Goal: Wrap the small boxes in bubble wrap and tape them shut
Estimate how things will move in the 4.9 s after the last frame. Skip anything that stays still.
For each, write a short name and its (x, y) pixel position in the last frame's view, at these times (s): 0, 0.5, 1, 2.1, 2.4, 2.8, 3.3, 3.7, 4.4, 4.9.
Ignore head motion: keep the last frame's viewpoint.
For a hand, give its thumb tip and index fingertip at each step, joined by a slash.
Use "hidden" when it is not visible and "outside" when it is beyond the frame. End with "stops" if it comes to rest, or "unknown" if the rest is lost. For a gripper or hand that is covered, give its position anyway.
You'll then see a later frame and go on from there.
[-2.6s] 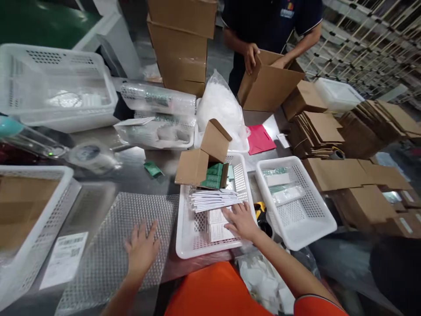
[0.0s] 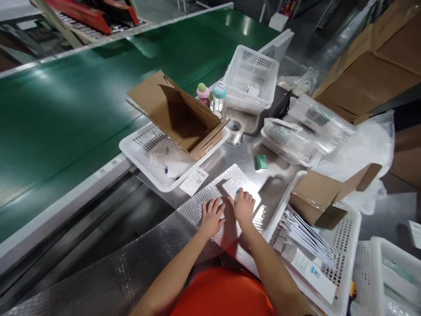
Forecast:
stack of small white boxes: (234, 193) (237, 195) (235, 196) (232, 195) (231, 196) (235, 196) (237, 197) (232, 195) (226, 197) (226, 194)
left hand: (223, 218)/(225, 205) (227, 206)/(227, 203) (234, 193)/(230, 198) (219, 219)/(217, 201) (219, 219)/(217, 201) (221, 214)/(219, 201) (233, 196)/(228, 204) (230, 196)/(231, 204) (220, 205)/(220, 209) (228, 199)/(229, 206)
right hand: (230, 196)/(241, 189) (247, 186)/(251, 180) (251, 187)/(250, 188) (232, 202)/(235, 188) (232, 202)/(235, 188) (247, 187)/(250, 179) (246, 197)/(243, 200) (236, 213)/(229, 200) (224, 208)/(230, 201) (230, 204)/(234, 200)

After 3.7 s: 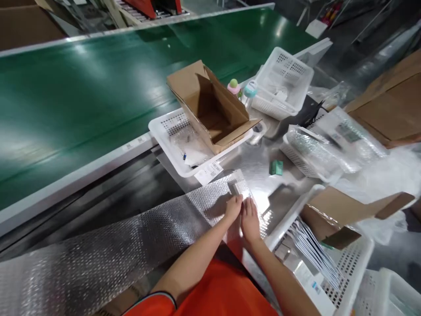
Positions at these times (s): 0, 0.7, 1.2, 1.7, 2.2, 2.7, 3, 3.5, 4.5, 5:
bubble wrap sheet: (209, 206) (203, 206) (209, 206) (195, 209) (190, 206) (197, 201) (193, 217) stops
stack of small white boxes: (243, 195) (235, 195) (237, 193) (226, 198) (224, 201) (236, 217) (234, 206) stops
small green box: hidden hidden hidden hidden hidden hidden hidden (325, 230) (230, 223) (219, 198)
small green box: hidden hidden hidden hidden hidden hidden hidden (358, 276) (294, 249) (226, 212)
left hand: (242, 195)/(241, 203) (230, 202)/(229, 205) (239, 198)/(238, 205) (223, 207)/(221, 209) (229, 206)/(228, 209) (263, 208)/(254, 201) (334, 246)/(329, 248) (321, 235)/(319, 218) (231, 212)/(225, 207) (216, 197)/(217, 192)
right hand: (244, 213)/(240, 199) (234, 205)/(240, 200) (240, 203)/(244, 200) (231, 219)/(232, 205) (241, 224)/(247, 210) (329, 258)/(332, 249) (323, 253)/(327, 246) (358, 283)/(360, 275) (297, 249)/(300, 239) (226, 221)/(224, 215)

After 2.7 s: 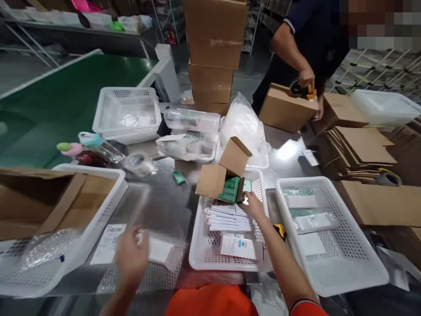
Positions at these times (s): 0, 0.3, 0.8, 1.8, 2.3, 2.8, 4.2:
bubble wrap sheet: (141, 263) (151, 282) (151, 282) (151, 282) (151, 282) (151, 282) (148, 276)
stack of small white boxes: (157, 250) (146, 244) (146, 244) (146, 244) (146, 244) (146, 244) (149, 238)
small green box: hidden hidden (233, 186) (132, 271) (136, 248) (138, 248) hidden
small green box: hidden hidden (257, 200) (187, 236) (142, 257) (141, 260) (151, 257)
left hand: (147, 229)/(143, 228) (231, 196)/(234, 199) (230, 193)/(225, 181) (119, 264)/(120, 260) (130, 251)/(131, 244) (129, 250)/(135, 245) unknown
right hand: (244, 203)/(244, 195) (242, 203)/(242, 195) (257, 205)/(258, 197) (186, 235)/(191, 222) (146, 265)/(143, 261) (144, 266)/(143, 263) (152, 273)/(145, 261)

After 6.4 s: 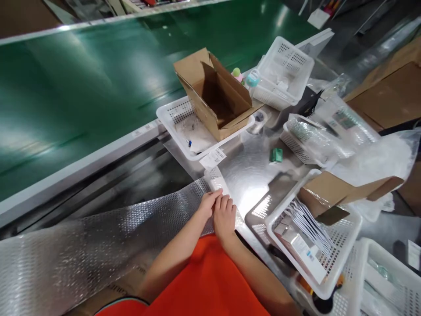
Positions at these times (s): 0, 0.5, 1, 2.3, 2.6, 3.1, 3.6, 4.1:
bubble wrap sheet: (194, 202) (192, 203) (217, 192) (203, 204) (191, 210) (203, 203) (213, 198) (207, 204)
stack of small white boxes: (220, 190) (219, 200) (248, 185) (233, 192) (221, 190) (239, 185) (250, 185) (245, 185)
small green box: hidden hidden hidden (235, 178) (216, 184) (229, 179) (240, 180) (235, 180)
left hand: (226, 189)/(221, 194) (217, 192)/(217, 193) (247, 182)/(248, 183) (229, 190)/(228, 193) (212, 190)/(214, 196) (231, 189)/(231, 186) (229, 198)/(226, 184) (229, 186)/(224, 173)
right hand: (220, 206)/(220, 193) (217, 201)/(224, 190) (246, 191)/(252, 180) (236, 195)/(241, 179) (213, 205)/(219, 188) (233, 195)/(236, 178) (241, 195)/(246, 178) (239, 197)/(240, 180)

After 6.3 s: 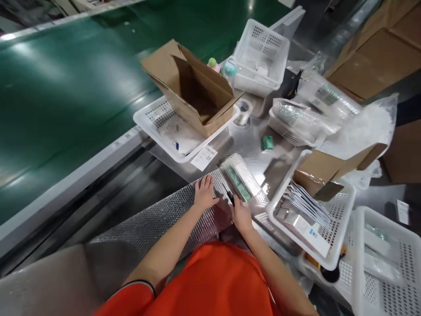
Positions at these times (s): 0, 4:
bubble wrap sheet: (201, 206) (238, 194)
stack of small white boxes: (245, 178) (237, 195)
small green box: (234, 177) (236, 187)
left hand: (217, 197)/(213, 177) (229, 196)/(241, 195)

